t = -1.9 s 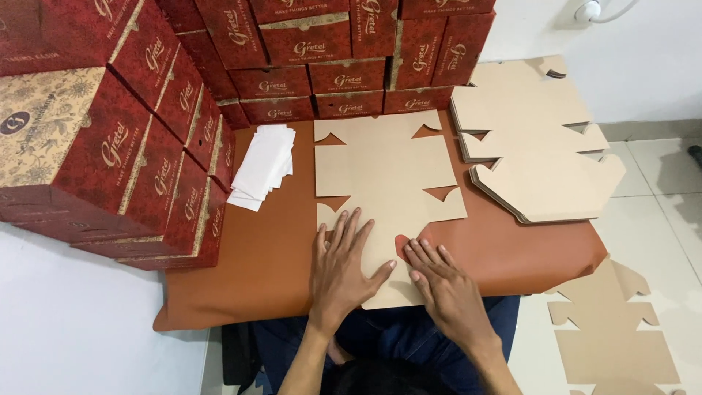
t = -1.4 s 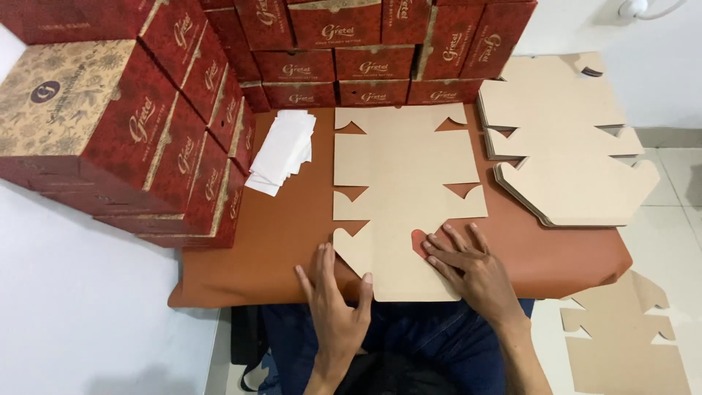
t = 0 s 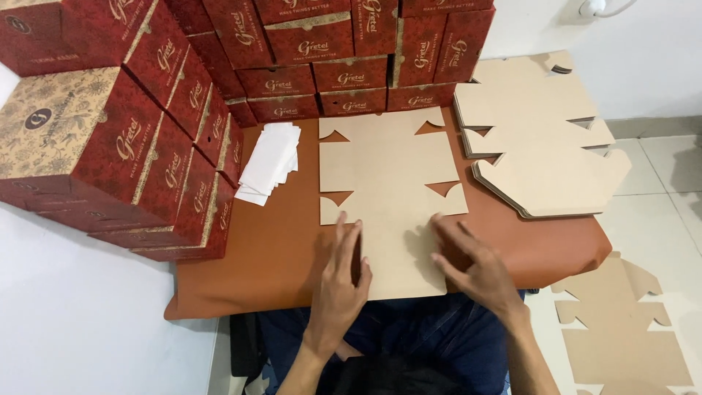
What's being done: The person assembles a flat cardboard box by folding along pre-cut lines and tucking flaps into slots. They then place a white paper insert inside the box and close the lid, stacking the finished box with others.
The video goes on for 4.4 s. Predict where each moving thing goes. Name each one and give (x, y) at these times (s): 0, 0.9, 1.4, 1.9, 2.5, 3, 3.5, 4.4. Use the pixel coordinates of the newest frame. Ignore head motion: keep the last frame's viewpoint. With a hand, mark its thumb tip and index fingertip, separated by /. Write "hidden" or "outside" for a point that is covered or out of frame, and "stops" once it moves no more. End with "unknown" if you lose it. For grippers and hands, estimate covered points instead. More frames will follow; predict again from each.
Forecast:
left hand: (367, 260)/(360, 221) (398, 293)/(380, 257) (390, 269)/(380, 259) (401, 272)/(378, 259) (383, 264)/(375, 261) (380, 265)/(374, 261) (379, 263)/(376, 259) (349, 217)/(332, 197)
right hand: (433, 263)/(437, 216) (414, 299)/(426, 262) (411, 271)/(422, 235) (419, 261)/(425, 242) (432, 209)/(449, 180) (398, 235)/(402, 196) stops

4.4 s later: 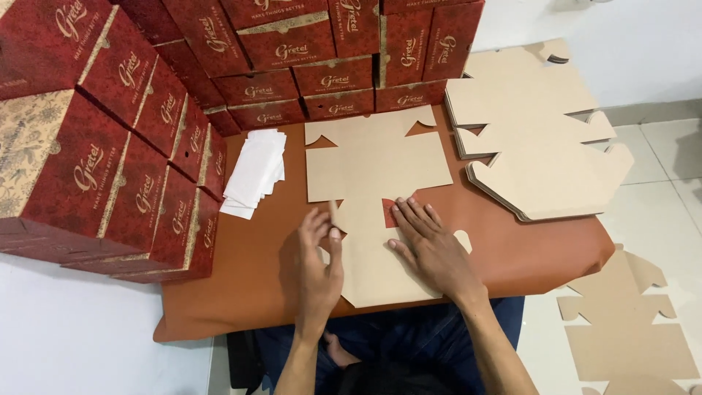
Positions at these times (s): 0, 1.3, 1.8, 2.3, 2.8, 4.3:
die-cut cardboard box blank: (375, 201) (377, 201) (380, 204) (380, 206) (381, 231) (374, 204)
left hand: (335, 233)/(318, 210) (350, 229)/(344, 191) (337, 234)/(338, 221) (358, 323)/(351, 237) (303, 298)/(341, 274) (331, 194)/(318, 170)
right hand: (389, 244)/(393, 205) (411, 227)/(414, 185) (440, 225)/(436, 204) (441, 314)/(435, 229) (458, 296)/(428, 279) (377, 218)/(396, 168)

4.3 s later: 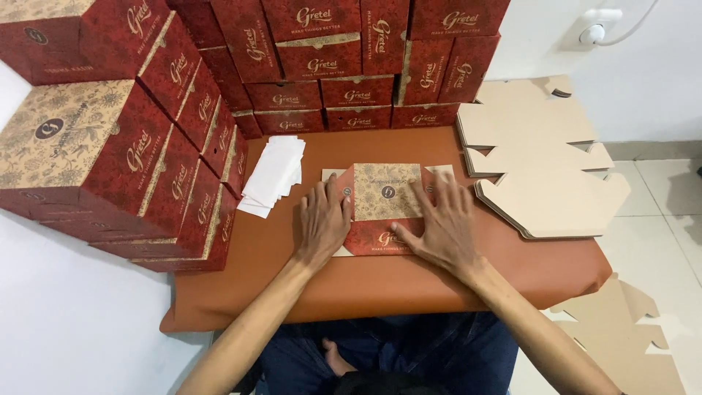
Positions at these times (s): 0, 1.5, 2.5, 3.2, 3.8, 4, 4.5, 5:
die-cut cardboard box blank: (387, 213) (389, 212) (387, 211) (388, 210) (386, 207) (383, 198) stops
left hand: (346, 200)/(335, 177) (386, 236)/(368, 195) (371, 224)/(341, 176) (360, 221)/(345, 189) (347, 216)/(336, 173) (351, 201)/(342, 161) (344, 203)/(342, 180) (333, 211)/(350, 204)
right hand: (390, 225)/(411, 180) (393, 231)/(401, 196) (406, 217)/(415, 170) (426, 208)/(429, 162) (422, 214)/(431, 176) (414, 205)/(426, 180) (421, 203)/(429, 193) (448, 209)/(414, 201)

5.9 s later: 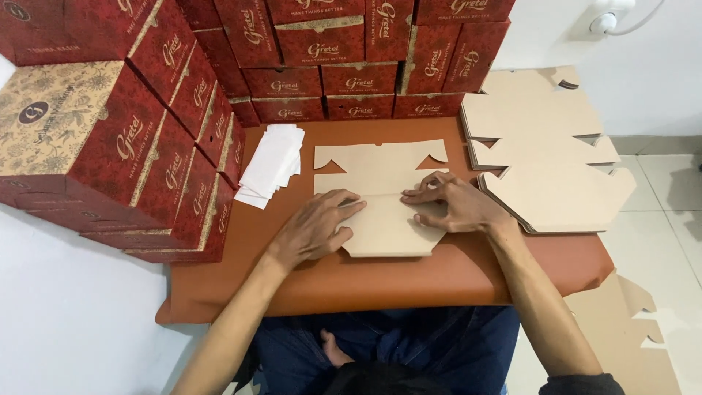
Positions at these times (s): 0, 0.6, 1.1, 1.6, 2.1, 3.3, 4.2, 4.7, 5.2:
die-cut cardboard box blank: (384, 197) (383, 198) (385, 198) (382, 199) (381, 199) (378, 207) (387, 221) (387, 214) (386, 199)
left hand: (343, 231)/(363, 208) (375, 233)/(380, 197) (389, 239)/(378, 197) (393, 240)/(379, 198) (393, 241)/(378, 198) (376, 251)/(378, 220) (370, 236)/(372, 211) (334, 210)/(371, 185) (336, 175)/(366, 150)
right hand: (411, 220)/(401, 201) (404, 215)/(402, 207) (403, 215)/(408, 203) (398, 201)/(389, 194) (397, 189)/(388, 184) (401, 199)/(398, 187) (411, 253)/(416, 238) (390, 278)/(401, 267) (386, 276)/(395, 279)

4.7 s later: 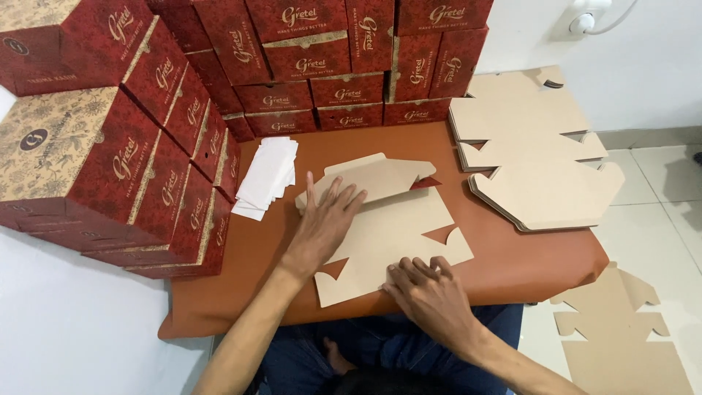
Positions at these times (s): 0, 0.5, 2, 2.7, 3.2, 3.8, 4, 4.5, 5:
die-cut cardboard box blank: (380, 219) (378, 205) (371, 200) (371, 203) (373, 203) stops
left hand: (329, 219)/(363, 192) (329, 184)/(357, 158) (369, 259)/(364, 225) (328, 296)/(302, 273) (380, 300)/(355, 265) (383, 299)/(368, 267) (385, 298)/(369, 266) (340, 281)/(332, 247) (356, 278)/(346, 246)
right hand: (385, 283)/(396, 271) (381, 281)/(390, 283) (386, 291)/(385, 256) (388, 280)/(384, 258) (389, 281)/(385, 256) (390, 281)/(386, 261) (389, 285)/(387, 259) (435, 268)/(441, 238) (428, 270)/(425, 241)

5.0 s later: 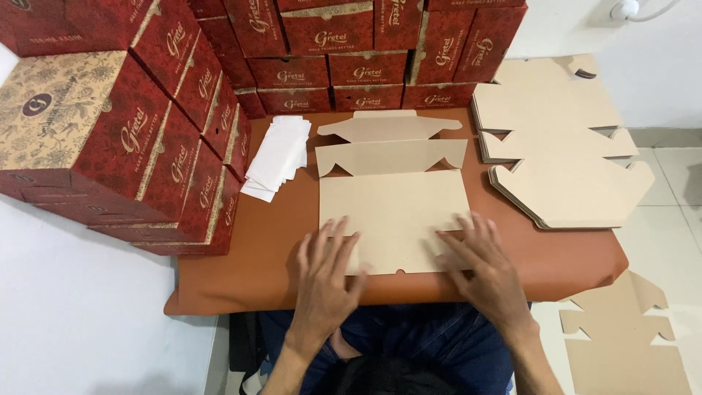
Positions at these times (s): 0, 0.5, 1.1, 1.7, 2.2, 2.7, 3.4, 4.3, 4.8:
left hand: (367, 266)/(358, 232) (386, 284)/(385, 249) (388, 217)/(392, 186) (396, 234)/(393, 198) (391, 242)/(396, 215) (400, 293)/(399, 252) (402, 286)/(399, 252) stops
right hand: (441, 261)/(440, 232) (416, 288)/(410, 238) (404, 214)/(394, 189) (392, 226)/(395, 193) (405, 233)/(403, 222) (417, 279)/(412, 260) (424, 194)/(450, 168) (417, 222)/(419, 174) (387, 243)/(398, 198)

